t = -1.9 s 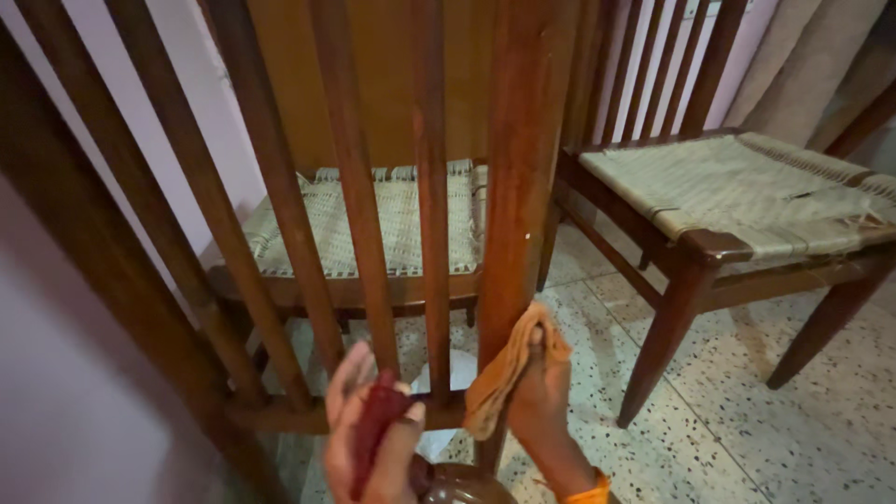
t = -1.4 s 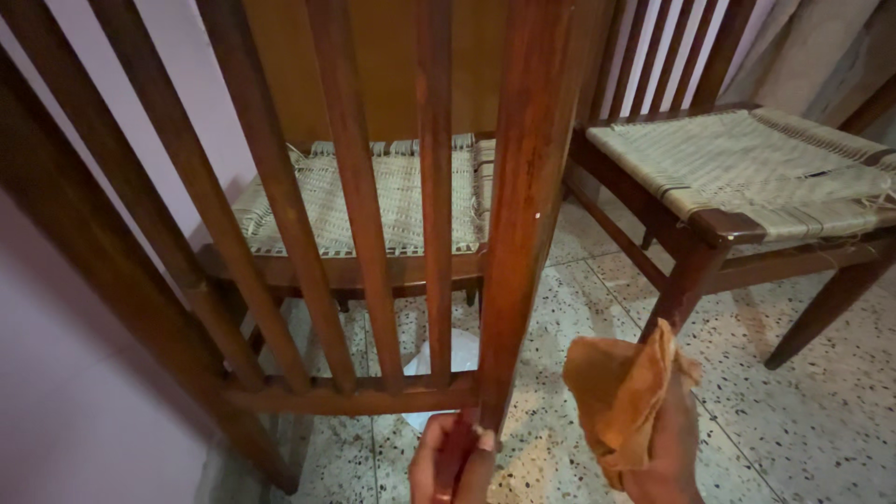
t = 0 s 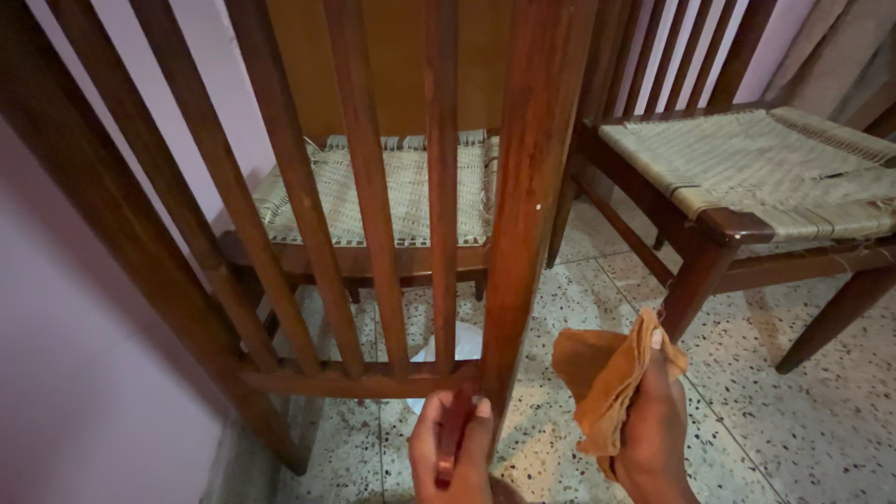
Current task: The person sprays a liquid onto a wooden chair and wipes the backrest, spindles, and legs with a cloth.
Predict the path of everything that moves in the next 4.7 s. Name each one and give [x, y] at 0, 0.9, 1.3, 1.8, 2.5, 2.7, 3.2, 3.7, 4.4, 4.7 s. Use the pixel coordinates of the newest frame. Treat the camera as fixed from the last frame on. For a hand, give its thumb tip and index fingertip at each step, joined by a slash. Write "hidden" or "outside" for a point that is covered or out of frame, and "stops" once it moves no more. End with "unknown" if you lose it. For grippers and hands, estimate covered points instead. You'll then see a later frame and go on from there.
spray bottle with maroon trigger head: [455, 455] [448, 458] [444, 462] [399, 418] [400, 423] [401, 424] [401, 424] [401, 429] stops
orange cloth: [613, 381] [618, 381] [616, 378] [602, 363] [480, 343] [479, 334] [476, 355] [484, 354] [482, 360] [480, 370]
left hand: [483, 411]/[466, 399] [472, 432]/[463, 432] [466, 416]/[456, 408] [399, 362]/[393, 342] [409, 370]/[410, 360] [413, 375]/[410, 365] stops
right hand: [657, 344]/[610, 345] [670, 338]/[622, 341] [667, 339]/[620, 338] [659, 335]/[614, 319] [493, 320]/[541, 276] [500, 307]/[556, 260] [487, 359]/[477, 319] [478, 347]/[459, 312] [476, 360]/[460, 333] [475, 366]/[456, 342]

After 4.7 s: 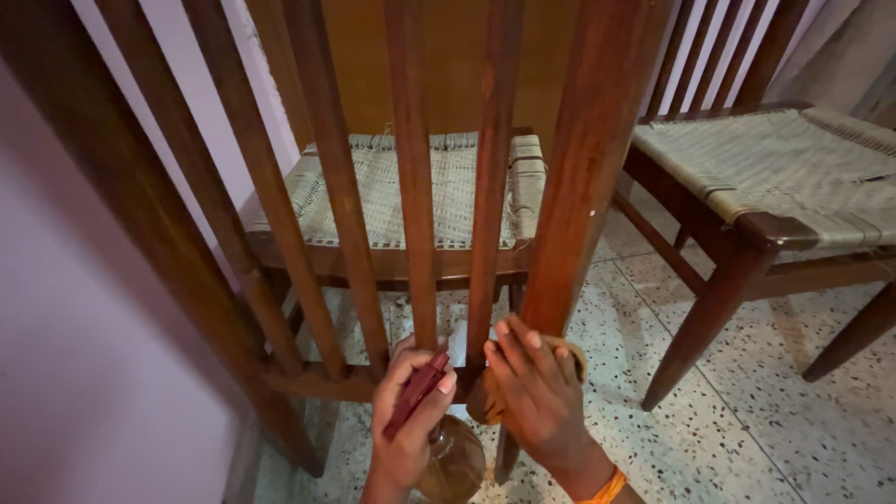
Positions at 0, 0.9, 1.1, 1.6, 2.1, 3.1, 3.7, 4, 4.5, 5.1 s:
orange cloth: [518, 371] [522, 393] [525, 394] [521, 343] [520, 396] [527, 369] [521, 396] [529, 356] [526, 392] [543, 366]
right hand: [512, 366]/[493, 341] [507, 395]/[494, 366] [508, 397]/[495, 366] [505, 347]/[498, 316] [514, 402]/[494, 375] [517, 370]/[508, 341] [513, 405]/[506, 369] [522, 350]/[531, 337] [527, 390]/[576, 359] [559, 346]/[576, 305]

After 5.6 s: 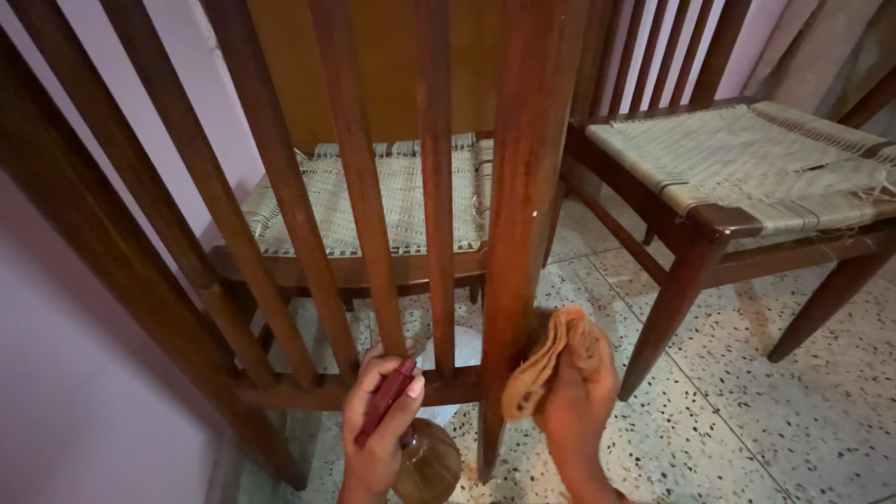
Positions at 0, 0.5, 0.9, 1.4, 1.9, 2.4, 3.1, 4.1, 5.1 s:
orange cloth: [546, 361] [589, 335] [563, 344] [526, 359] [504, 362] [512, 338] [508, 339] [502, 373] [498, 369]
right hand: [563, 345]/[556, 326] [596, 328]/[598, 312] [585, 334]/[582, 316] [557, 371]/[545, 323] [529, 353]/[545, 303] [505, 336]/[541, 293] [499, 339]/[538, 296] [493, 368]/[528, 330] [485, 365]/[529, 329]

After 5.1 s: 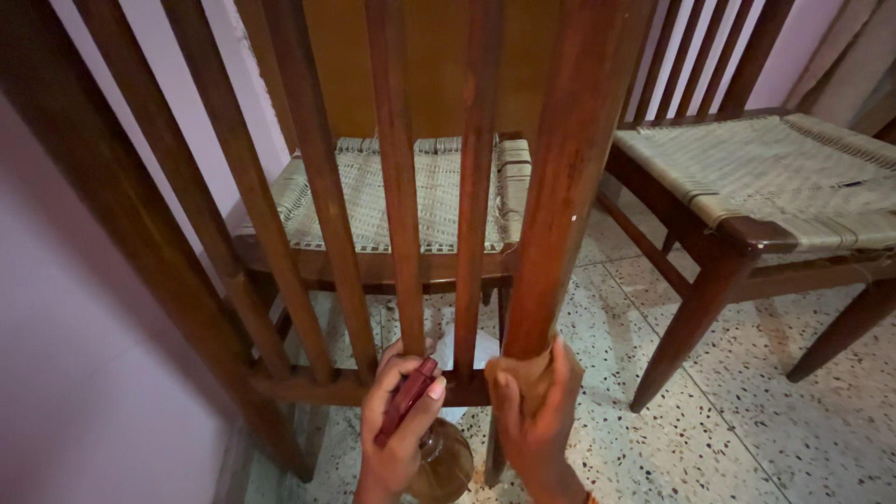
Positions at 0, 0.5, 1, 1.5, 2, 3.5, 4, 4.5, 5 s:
orange cloth: [522, 377] [522, 377] [533, 341] [522, 390] [528, 370] [540, 345] [534, 357] [525, 385] [525, 382]
right hand: [508, 371]/[558, 337] [505, 374]/[558, 342] [517, 341]/[572, 303] [511, 385]/[551, 348] [514, 365]/[565, 327] [526, 341]/[572, 301] [530, 353]/[558, 313] [527, 374]/[543, 338] [523, 375]/[549, 334]

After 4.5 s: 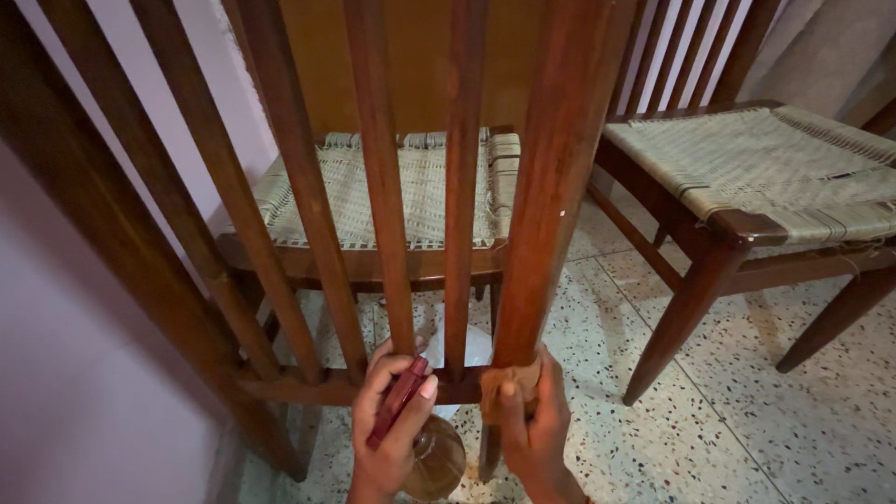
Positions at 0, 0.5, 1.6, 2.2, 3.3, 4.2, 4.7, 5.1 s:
orange cloth: [512, 388] [513, 385] [515, 382] [518, 352] [561, 305] [528, 333] [523, 380] [528, 340]
right hand: [514, 377]/[531, 340] [510, 378]/[537, 336] [486, 371]/[547, 336] [482, 340]/[562, 313] [595, 283]/[558, 277] [487, 322]/[571, 297] [482, 366]/[562, 340] [488, 332]/[569, 305]

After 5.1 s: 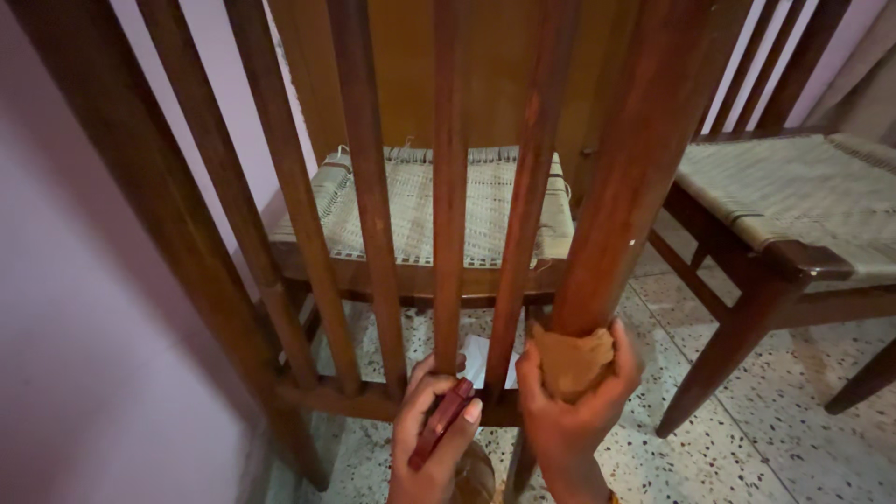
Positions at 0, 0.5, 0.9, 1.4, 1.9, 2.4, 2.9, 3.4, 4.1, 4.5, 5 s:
spray bottle with maroon trigger head: [454, 451] [453, 458] [455, 448] [454, 449] [455, 460] [449, 443] [449, 436] [453, 422] [465, 395] [474, 352] outside
orange cloth: [571, 360] [557, 411] [580, 353] [560, 410] [552, 426] [567, 373] [551, 424] [588, 369] [584, 372] [883, 178] outside
left hand: [475, 405]/[464, 394] [475, 410]/[464, 400] [477, 406]/[465, 394] [472, 403]/[461, 392] [476, 410]/[462, 402] [471, 408]/[463, 397] [478, 407]/[465, 401] [478, 410]/[462, 410] [487, 383]/[468, 381] [511, 316]/[498, 310] unknown
right hand: [528, 349]/[617, 327] [518, 396]/[586, 370] [539, 342]/[600, 304] [517, 394]/[580, 369] [542, 412]/[578, 378] [526, 357]/[603, 331] [540, 399]/[583, 366] [540, 350]/[636, 324] [550, 356]/[612, 329] [862, 146]/outside outside

